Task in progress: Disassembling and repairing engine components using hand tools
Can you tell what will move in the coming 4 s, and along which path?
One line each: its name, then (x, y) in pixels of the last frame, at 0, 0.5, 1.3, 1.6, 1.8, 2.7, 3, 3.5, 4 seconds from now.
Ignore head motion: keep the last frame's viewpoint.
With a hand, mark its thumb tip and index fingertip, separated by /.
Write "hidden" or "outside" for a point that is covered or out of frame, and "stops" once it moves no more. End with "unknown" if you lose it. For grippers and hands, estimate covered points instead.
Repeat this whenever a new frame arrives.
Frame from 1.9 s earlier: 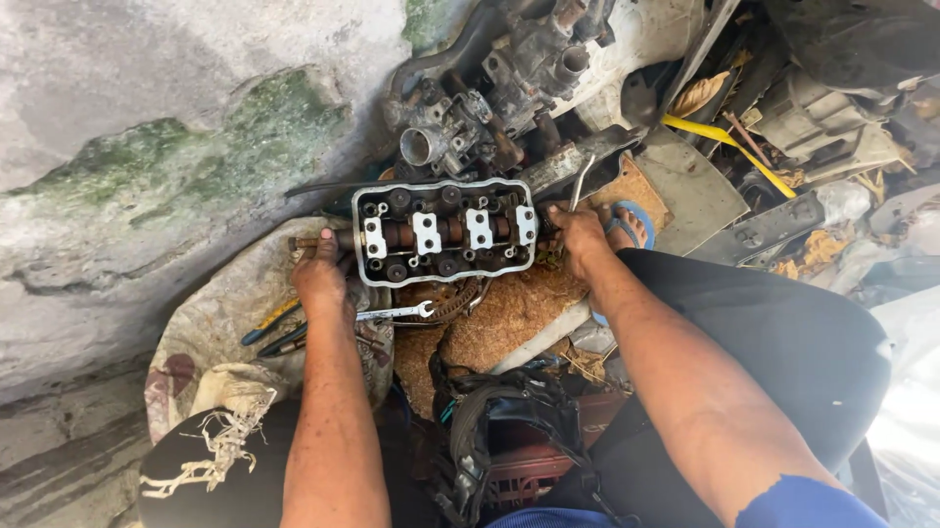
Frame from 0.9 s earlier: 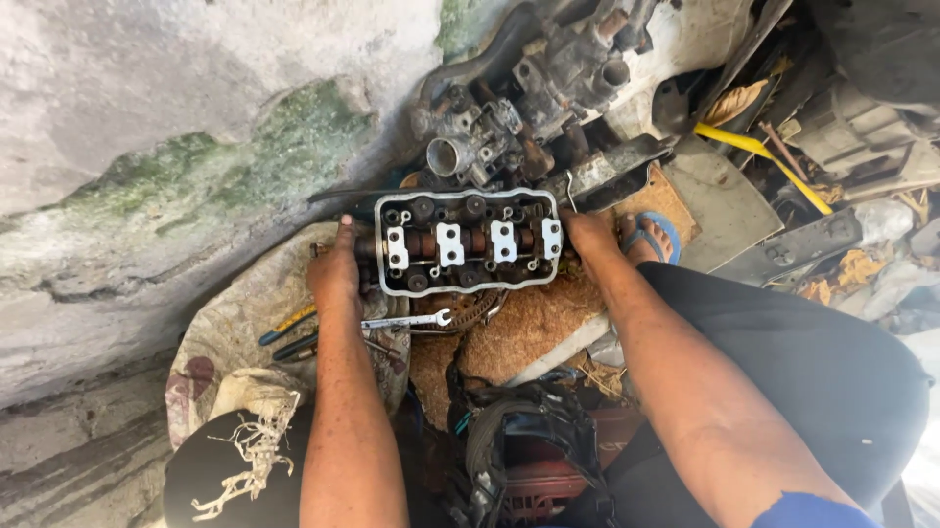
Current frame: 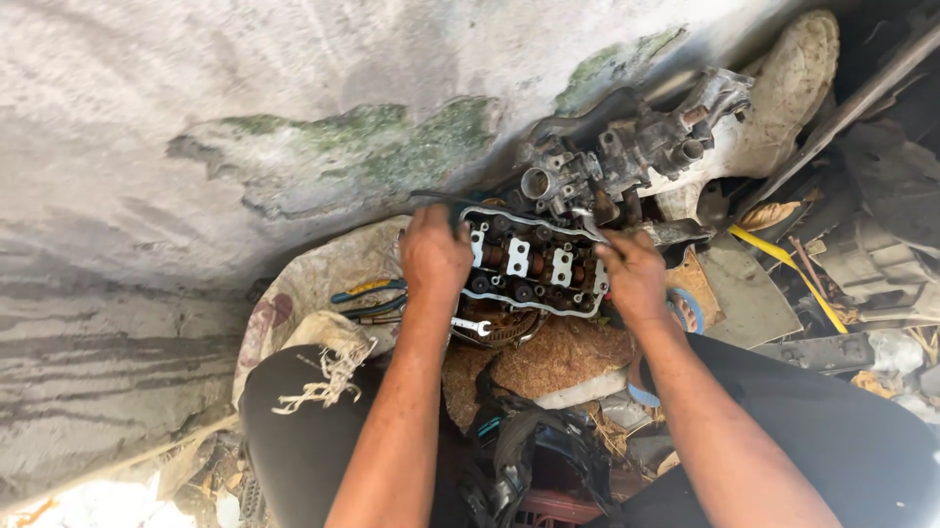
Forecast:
metal engine cylinder head: (533, 263) (530, 257) (531, 256) (531, 256) (531, 257) (531, 257) (529, 269) (507, 296) (472, 258)
silver offset ring wrench: (599, 238) (569, 205) (569, 198) (554, 231) (568, 232) (632, 242) (634, 254) (601, 271) (568, 287)
left hand: (465, 228)/(450, 221) (485, 243)/(470, 213) (487, 244)/(475, 219) (487, 243)/(477, 218) (488, 244)/(477, 219) (415, 213)/(419, 217) (416, 216)/(418, 225) (392, 234)/(400, 252) (473, 205)/(475, 241)
right hand: (593, 249)/(597, 241) (583, 223)/(580, 214) (583, 216)/(578, 209) (573, 252)/(568, 238) (580, 252)/(584, 244) (605, 244)/(612, 262) (608, 261)/(638, 283) (586, 292)/(595, 305) (543, 283)/(535, 292)

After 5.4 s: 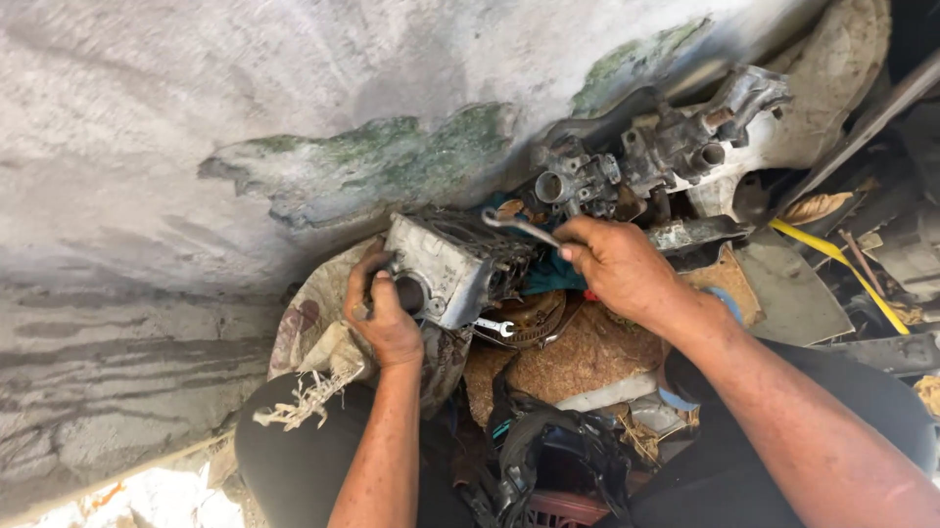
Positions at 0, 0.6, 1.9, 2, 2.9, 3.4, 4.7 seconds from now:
metal engine cylinder head: (458, 267) (469, 278) (521, 300) (525, 295) (511, 293) (490, 294) (488, 297)
silver offset ring wrench: (538, 233) (550, 261) (548, 242) (568, 222) (517, 191) (492, 211) hidden
left hand: (382, 274)/(389, 258) (407, 287)/(415, 274) (527, 357)/(525, 338) (547, 361)/(541, 347) (542, 368)/(532, 355) (533, 374)/(526, 354) (539, 367)/(536, 353)
right hand: (563, 258)/(552, 251) (556, 292)/(548, 278) (544, 267)/(536, 257) (562, 254)/(554, 253) (521, 223)/(532, 230) (505, 223)/(516, 220) (563, 242)/(548, 246)

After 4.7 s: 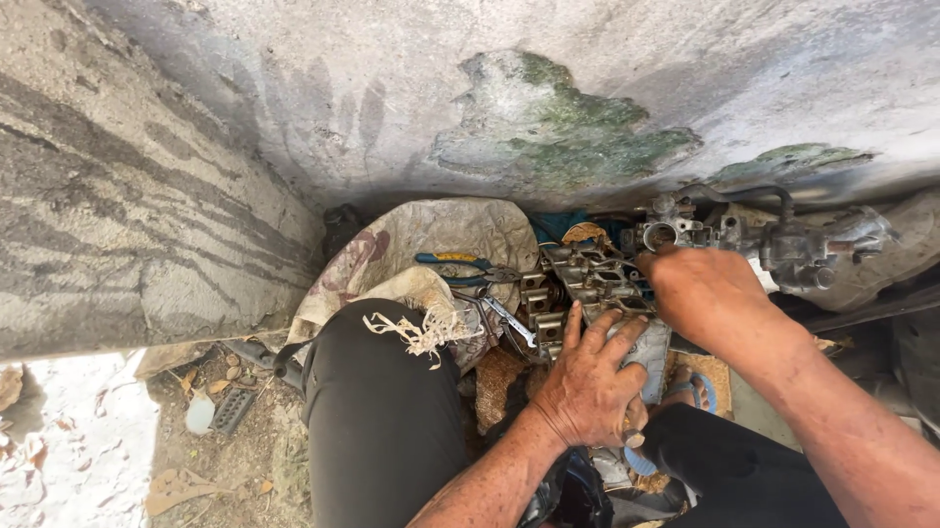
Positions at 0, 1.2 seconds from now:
right hand: (685, 290)/(660, 286) (712, 329)/(701, 299)

